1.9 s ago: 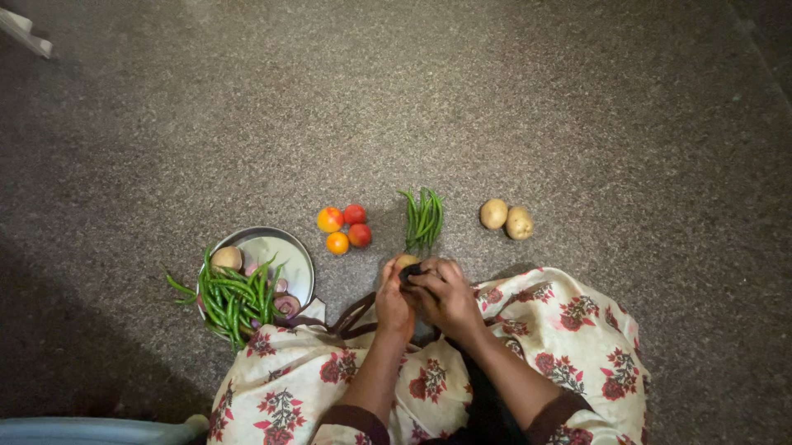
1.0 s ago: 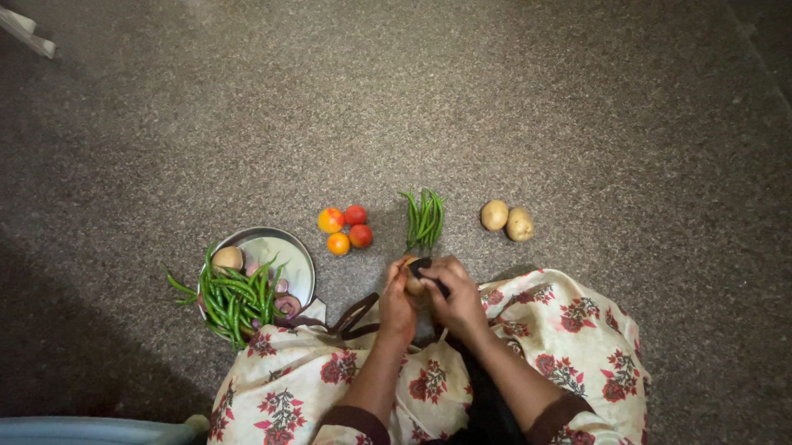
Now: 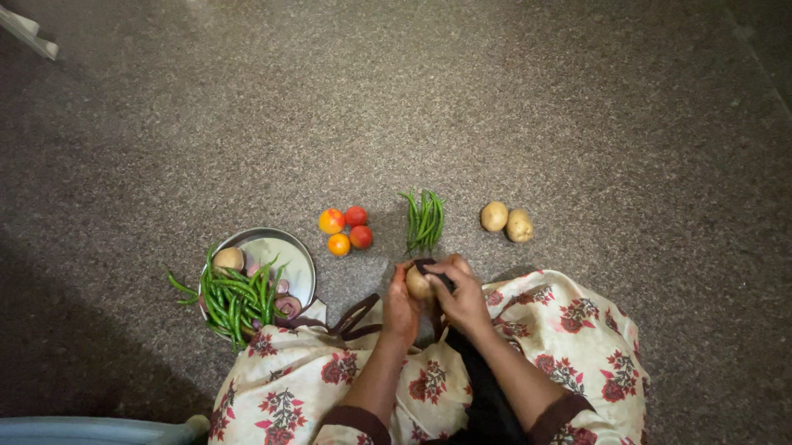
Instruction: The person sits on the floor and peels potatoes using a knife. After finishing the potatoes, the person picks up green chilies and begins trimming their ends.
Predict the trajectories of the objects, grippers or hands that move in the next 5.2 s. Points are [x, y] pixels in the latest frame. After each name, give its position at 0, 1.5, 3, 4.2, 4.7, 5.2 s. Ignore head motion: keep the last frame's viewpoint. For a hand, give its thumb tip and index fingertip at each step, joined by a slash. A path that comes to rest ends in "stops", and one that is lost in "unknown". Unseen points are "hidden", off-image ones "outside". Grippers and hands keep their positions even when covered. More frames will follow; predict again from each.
light brown potato: [417, 283] [411, 283] [403, 270] [409, 282] [403, 270] [414, 290]
black cloth: [433, 272] [418, 268] [412, 275] [414, 272] [405, 279] [424, 273]
left hand: [394, 265]/[418, 260] [386, 267]/[417, 262] [381, 265]/[403, 258] [390, 266]/[420, 264] [373, 268]/[405, 263] [393, 265]/[414, 273]
right hand: [430, 279]/[427, 267] [423, 288]/[421, 275] [417, 294]/[414, 284] [415, 294]/[413, 280] [412, 301]/[406, 289] [427, 287]/[424, 274]

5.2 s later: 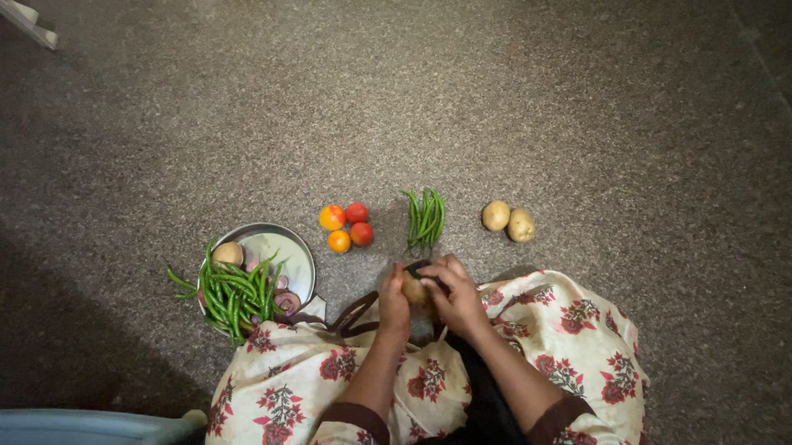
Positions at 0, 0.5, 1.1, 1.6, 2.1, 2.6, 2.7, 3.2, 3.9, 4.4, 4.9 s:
light brown potato: [415, 287] [406, 282] [412, 287] [404, 268] [416, 283] [409, 268] [415, 283] [410, 269] [424, 285] [421, 287] [415, 286]
black cloth: [424, 271] [417, 269] [427, 272] [408, 279] [434, 272] [416, 273] [427, 268] [415, 277] [446, 293] [441, 290] [427, 276]
left hand: [394, 262]/[414, 270] [380, 266]/[401, 267] [389, 264]/[409, 266] [380, 266]/[399, 261] [393, 263]/[410, 262] [387, 267]/[403, 260] [393, 264]/[410, 261] [389, 266]/[403, 260] [406, 265]/[421, 267] stops
right hand: [428, 284]/[425, 271] [425, 289]/[420, 277] [428, 285]/[426, 272] [417, 302]/[409, 289] [432, 278]/[428, 267] [424, 291]/[418, 279] [431, 285]/[427, 273] [424, 301]/[414, 287] [444, 273]/[437, 268] [434, 283]/[430, 273] [428, 290]/[423, 277]

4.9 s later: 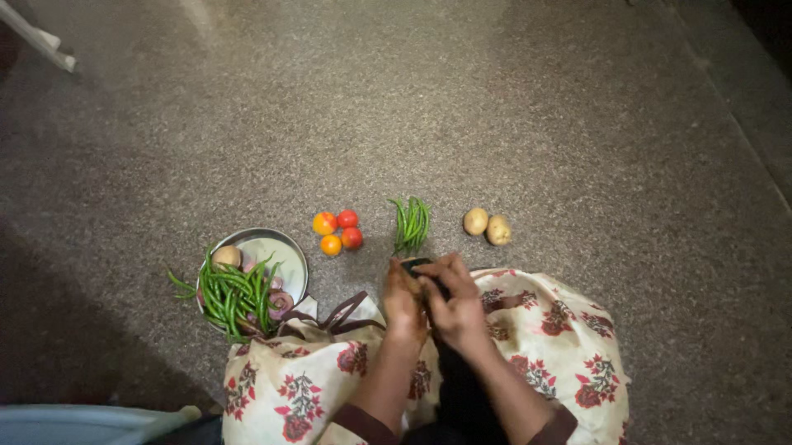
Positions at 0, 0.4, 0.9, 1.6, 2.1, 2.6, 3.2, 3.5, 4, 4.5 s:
light brown potato: [411, 283] [412, 297] [416, 292] [408, 288] [410, 281] [416, 281] [409, 264] [417, 280] [406, 264] [420, 282]
black cloth: [424, 271] [426, 282] [435, 293] [411, 266] [430, 274] [435, 276] [416, 267] [437, 277] [416, 267] [441, 281]
right hand: [425, 284]/[420, 271] [427, 294]/[420, 281] [427, 281]/[423, 276] [421, 286]/[414, 275] [425, 275]/[422, 267] [432, 271]/[429, 263] [420, 287]/[417, 274] [432, 270]/[427, 262] [423, 287]/[417, 275] [432, 267]/[430, 262]

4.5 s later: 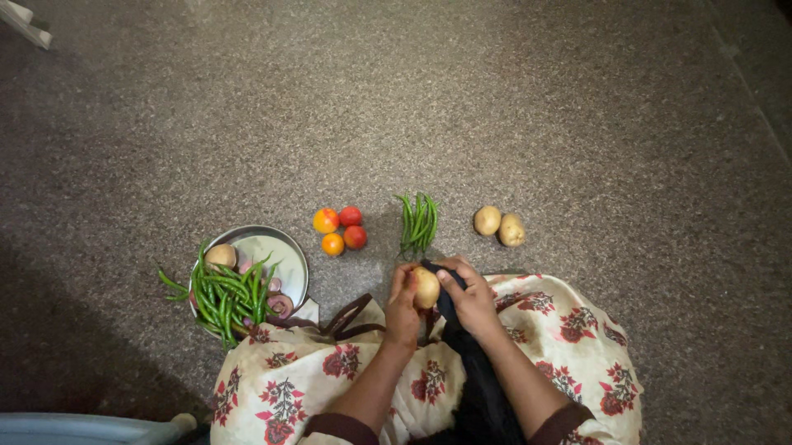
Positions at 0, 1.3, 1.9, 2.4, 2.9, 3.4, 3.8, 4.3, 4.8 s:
black cloth: [447, 287] [425, 268] [444, 287] [428, 265] [445, 290] [443, 284] [444, 286] [436, 273] [426, 266]
left hand: [411, 274]/[419, 268] [395, 270]/[407, 259] [404, 274]/[416, 267] [407, 273]/[412, 262] [411, 274]/[416, 261] [409, 272]/[414, 262] [411, 272]/[417, 262] [411, 272]/[416, 265] [402, 271]/[420, 265]
right hand: [438, 273]/[435, 268] [429, 289]/[423, 275] [440, 273]/[432, 264] [436, 278]/[430, 268] [443, 271]/[435, 263] [440, 275]/[434, 265] [439, 275]/[434, 267] [438, 277]/[432, 268] [434, 285]/[426, 271]

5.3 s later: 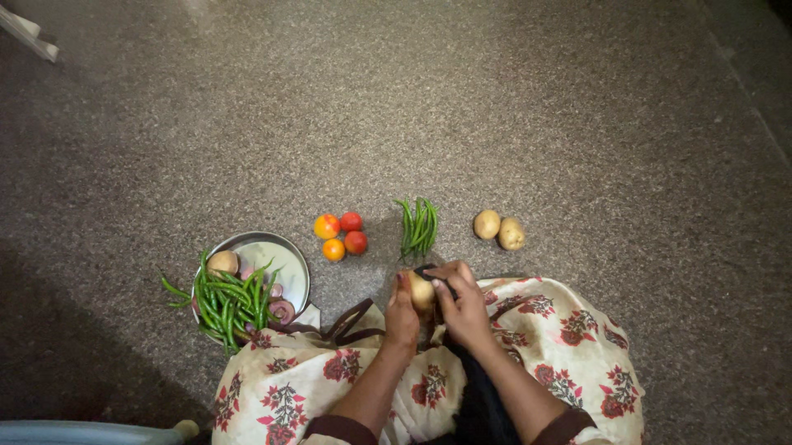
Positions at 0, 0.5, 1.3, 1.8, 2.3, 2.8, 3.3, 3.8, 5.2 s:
light brown potato: [420, 290] [417, 292] [416, 287] [415, 283] [420, 283] [421, 281] [415, 267] [417, 280] [420, 286]
right hand: [437, 284]/[430, 273] [433, 290]/[428, 276] [431, 284]/[428, 274] [432, 294]/[424, 281] [437, 286]/[431, 273] [439, 281]/[437, 271] [425, 298]/[420, 284] [434, 284]/[433, 273] [437, 282]/[433, 272]

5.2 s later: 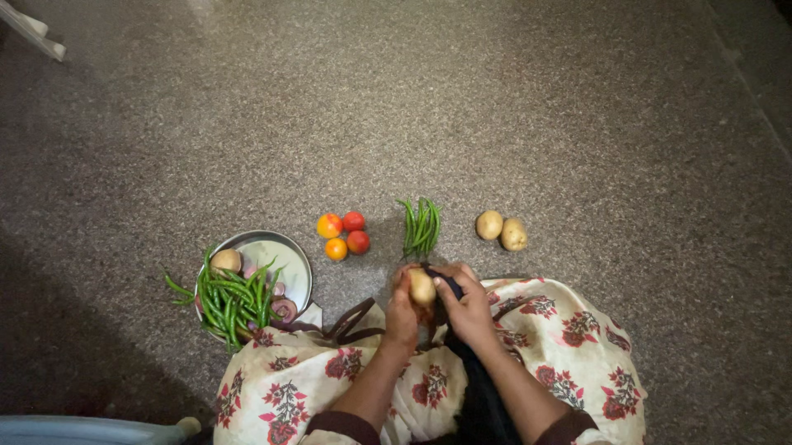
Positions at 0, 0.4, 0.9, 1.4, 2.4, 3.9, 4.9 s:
black cloth: [442, 279] [424, 280] [437, 281] [421, 283] [439, 283] [421, 281] [439, 280]
right hand: [438, 282]/[434, 272] [428, 299]/[424, 284] [433, 286]/[432, 275] [425, 302]/[423, 288] [435, 288]/[436, 280] [427, 301]/[422, 289] [436, 287]/[436, 276]

